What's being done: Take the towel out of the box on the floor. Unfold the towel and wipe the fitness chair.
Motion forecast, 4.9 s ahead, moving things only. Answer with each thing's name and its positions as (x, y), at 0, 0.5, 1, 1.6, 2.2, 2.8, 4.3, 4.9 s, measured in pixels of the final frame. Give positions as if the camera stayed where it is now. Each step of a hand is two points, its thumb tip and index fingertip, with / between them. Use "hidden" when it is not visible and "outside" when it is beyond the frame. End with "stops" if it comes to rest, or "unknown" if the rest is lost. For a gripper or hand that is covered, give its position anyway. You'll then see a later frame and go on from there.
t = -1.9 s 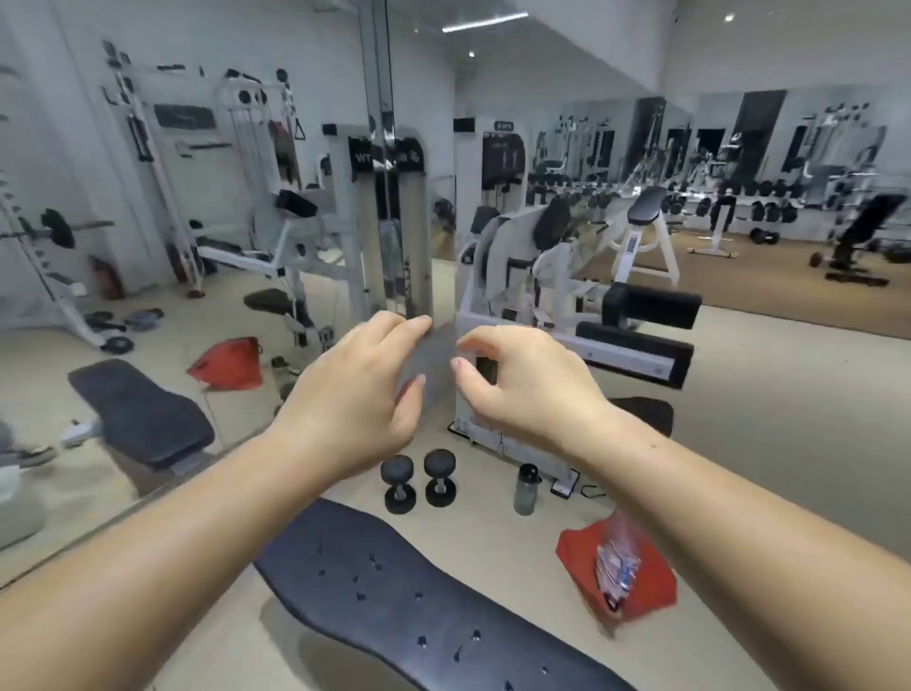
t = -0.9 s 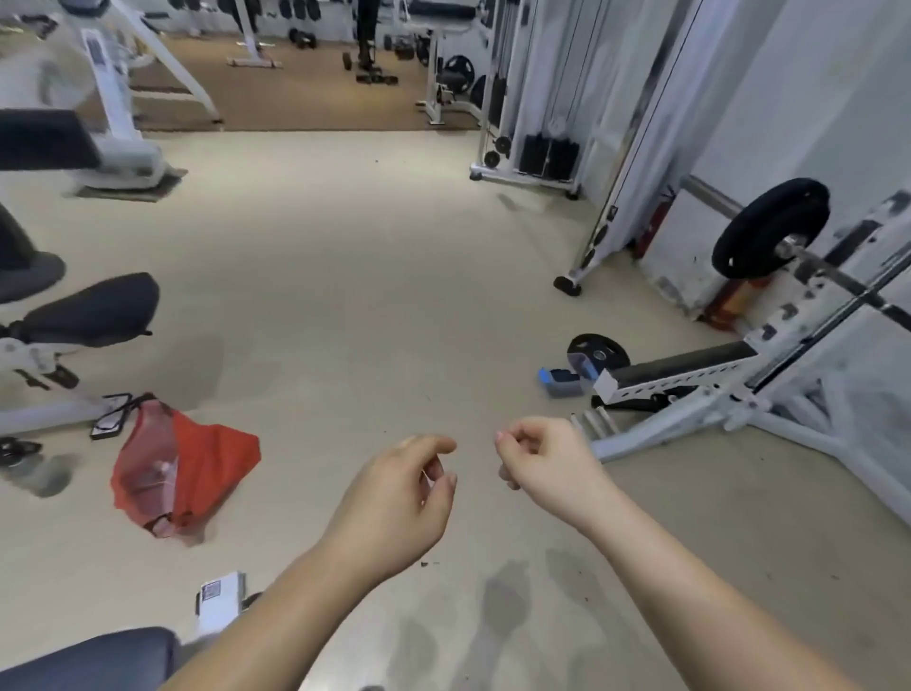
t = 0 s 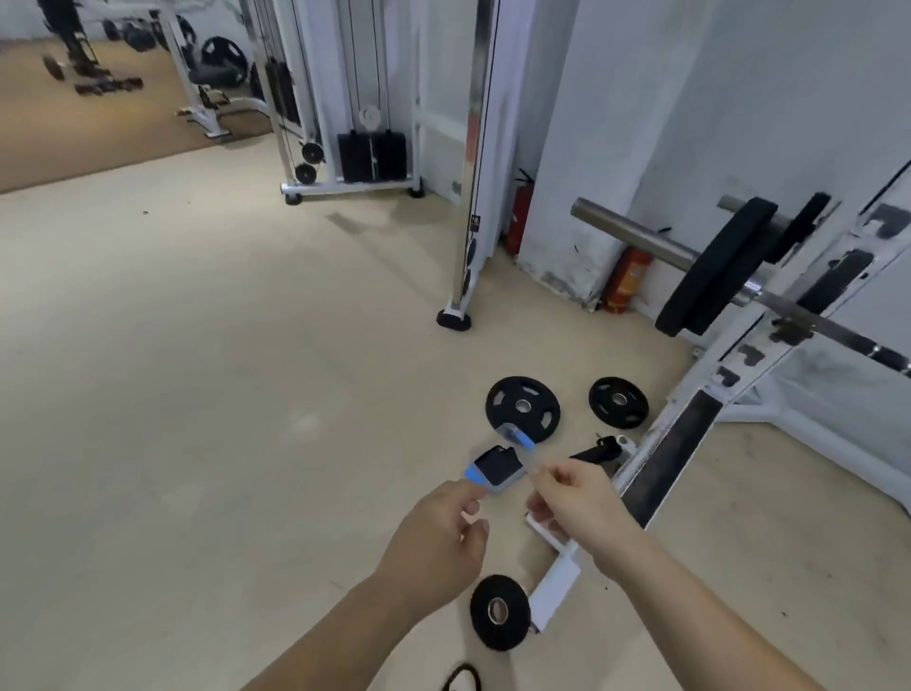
dark gray towel with green patch: (497, 464) (497, 464) (497, 464) (501, 460) (511, 410) (548, 435) hidden hidden
left hand: (482, 522)/(488, 492) (454, 359)/(462, 352) (460, 412)/(469, 409) (472, 440)/(474, 441) (488, 406)/(492, 407) (555, 421)/(567, 443) unknown
right hand: (538, 471)/(540, 502) (504, 367)/(503, 377) (490, 435)/(489, 437) (487, 467)/(499, 476) (508, 413)/(521, 413) (597, 446)/(598, 448) unknown

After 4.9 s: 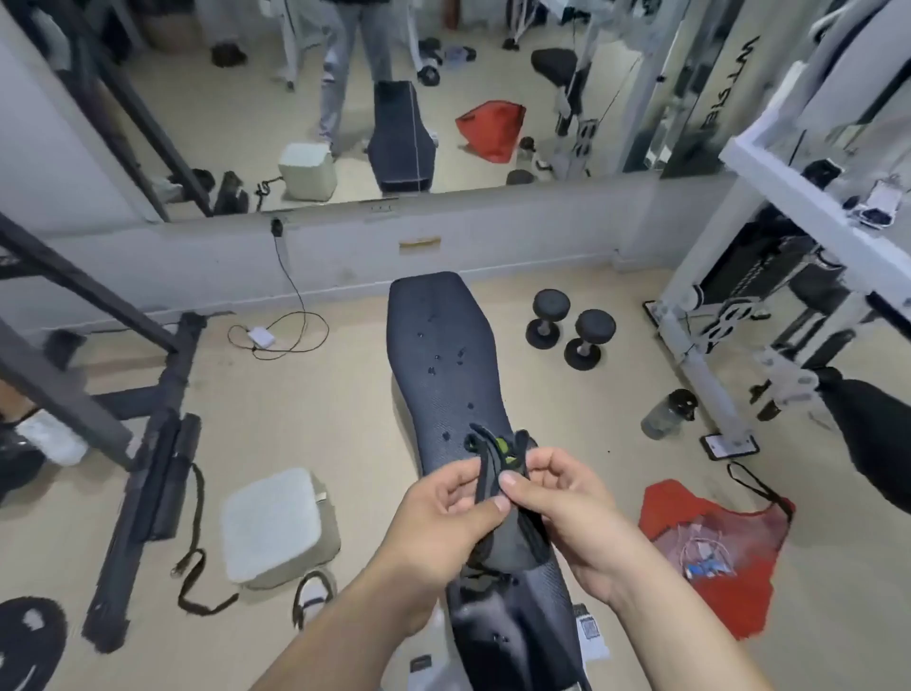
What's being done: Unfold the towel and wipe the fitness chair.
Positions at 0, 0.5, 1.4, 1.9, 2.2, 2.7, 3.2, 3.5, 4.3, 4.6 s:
dark gray towel with green patch: (507, 506) (434, 386) (446, 289) (403, 235) (429, 269) (438, 323) (448, 297) (455, 296) (404, 313) (434, 287)
left hand: (504, 507)/(509, 473) (414, 373)/(437, 363) (474, 266)/(460, 281) (402, 240)/(403, 231) (409, 265)/(423, 261) (421, 305)/(424, 302) (392, 310)/(399, 300) (400, 310)/(403, 295) (386, 302)/(398, 294) (387, 300)/(400, 291)
right hand: (501, 482)/(516, 474) (429, 399)/(449, 381) (460, 280)/(449, 265) (424, 227)/(418, 238) (429, 254)/(424, 264) (439, 313)/(440, 311) (438, 290)/(443, 284) (452, 280)/(462, 276) (388, 321)/(401, 306) (419, 289)/(432, 281)

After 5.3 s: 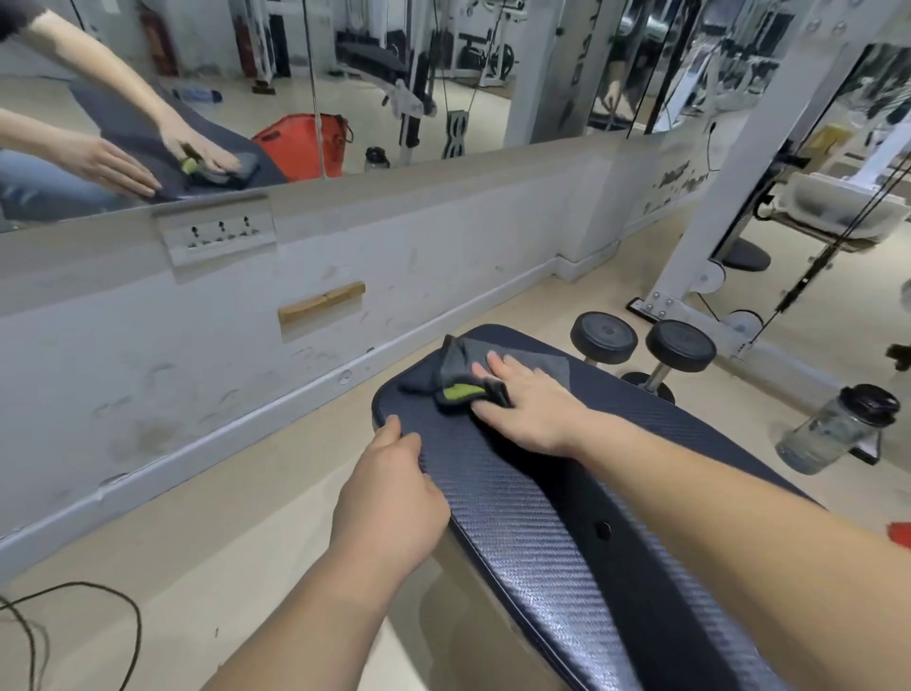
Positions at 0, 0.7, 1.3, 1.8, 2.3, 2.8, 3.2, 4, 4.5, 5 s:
dark gray towel with green patch: (494, 373) (484, 375) (593, 430) (626, 522) (622, 499) (691, 457) (717, 467) (750, 502) (804, 602) (756, 627)
left hand: (414, 477)/(428, 471) (412, 479)/(423, 481) (484, 494)/(509, 465) (601, 572)/(605, 474) (648, 547)/(659, 483) (744, 496)/(727, 448) (770, 518)/(753, 467) (806, 565)/(800, 506) (820, 663)/(840, 598) (734, 670)/(780, 617)
right hand: (472, 405)/(471, 362) (456, 406)/(459, 360) (563, 462)/(562, 406) (673, 500)/(662, 507) (829, 527)/(803, 524) (835, 545)/(797, 505) (847, 549)/(798, 508) (877, 521)/(819, 540) (851, 526)/(804, 515) (843, 546)/(820, 561)

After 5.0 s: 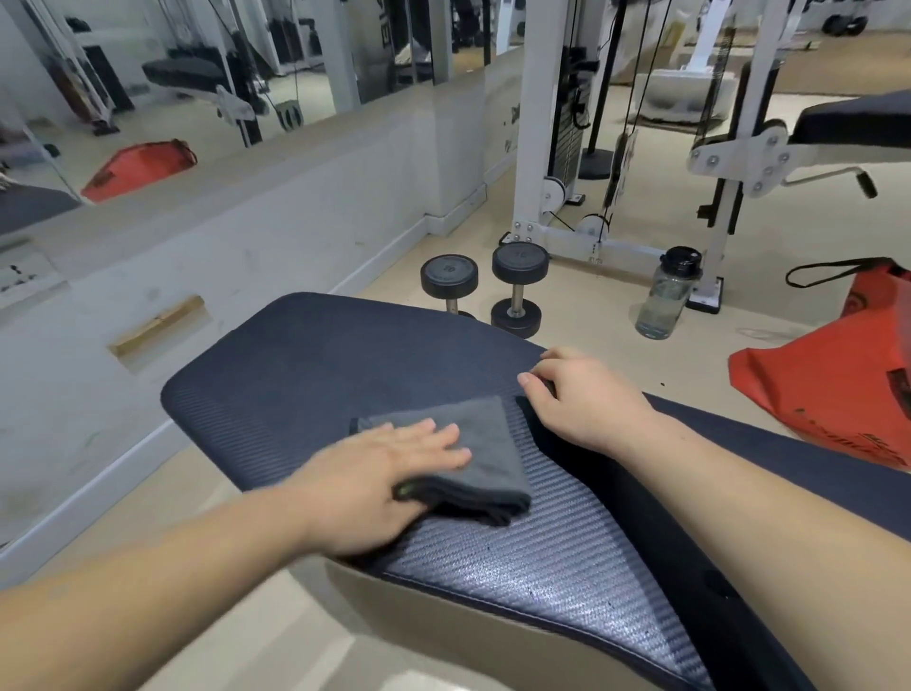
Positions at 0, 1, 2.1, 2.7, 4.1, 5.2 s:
dark gray towel with green patch: (448, 456) (372, 464) (451, 521) (496, 421) (648, 479) (672, 505)
left hand: (430, 492)/(469, 443) (413, 496)/(410, 437) (360, 491)/(421, 470) (391, 434)/(426, 411) (532, 481)/(566, 466) (604, 560)/(646, 446)
right hand: (524, 376)/(532, 394) (517, 421)/(520, 416) (446, 564)/(449, 493) (438, 459)/(447, 394) (636, 529)/(594, 465) (656, 568)/(611, 503)

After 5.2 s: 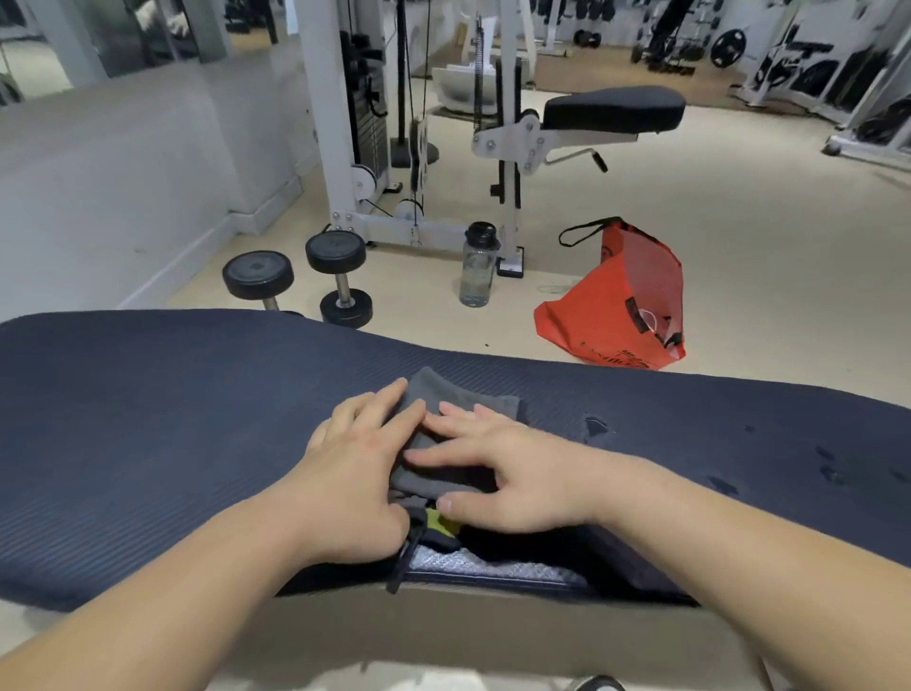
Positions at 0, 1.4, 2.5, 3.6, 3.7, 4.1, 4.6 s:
dark gray towel with green patch: (448, 435) (574, 430) (615, 413) (666, 480) (667, 468) (667, 416) (659, 395)
left hand: (398, 500)/(426, 392) (609, 490)/(588, 439) (614, 439)/(602, 401) (572, 456)/(603, 452) (558, 451)/(591, 442) (515, 433)/(550, 408) (507, 448)/(542, 401)
right hand: (438, 491)/(401, 449) (666, 410)/(646, 410) (675, 411)/(656, 380) (594, 559)/(581, 455) (611, 486)/(586, 422) (631, 436)/(649, 442) (640, 417)/(666, 412)

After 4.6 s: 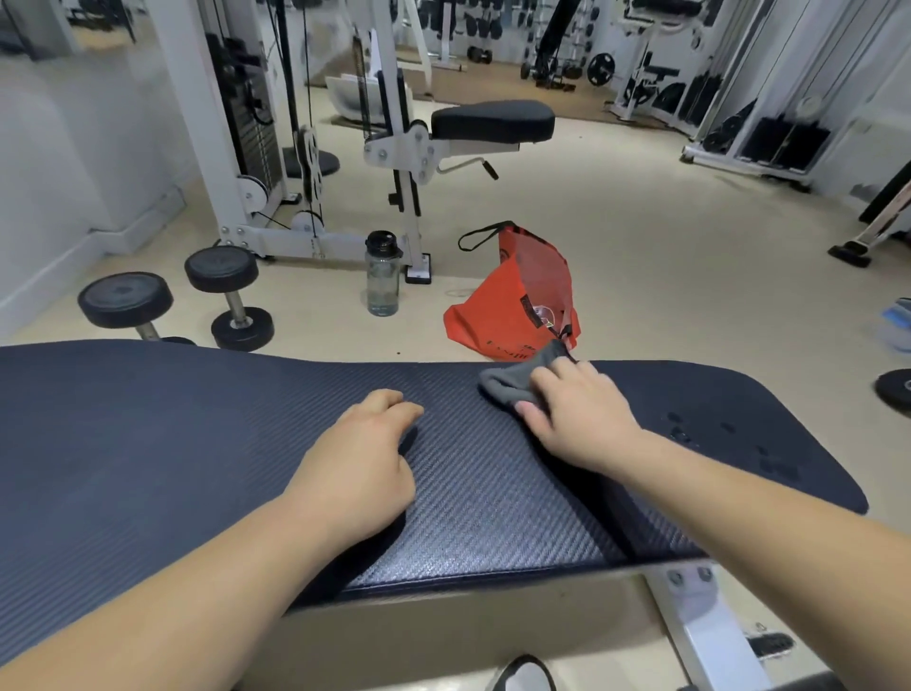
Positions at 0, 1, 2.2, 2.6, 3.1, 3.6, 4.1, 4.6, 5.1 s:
dark gray towel with green patch: (532, 382) (618, 377) (641, 419) (712, 424) (742, 441) (787, 445) (644, 398) (531, 407) (671, 435)
left hand: (386, 452)/(421, 401) (498, 433)/(525, 411) (566, 449)/(566, 437) (576, 451)/(573, 437) (578, 446)/(579, 435) (578, 449)/(579, 443) (520, 418)/(538, 402) (492, 429)/(500, 426) (559, 451)/(563, 440)
right hand: (517, 404)/(541, 396) (601, 394)/(627, 389) (619, 457)/(638, 446) (669, 440)/(696, 441) (702, 457)/(735, 466) (741, 446)/(764, 452) (628, 411)/(652, 404) (533, 422)/(550, 416) (727, 402)/(735, 404)

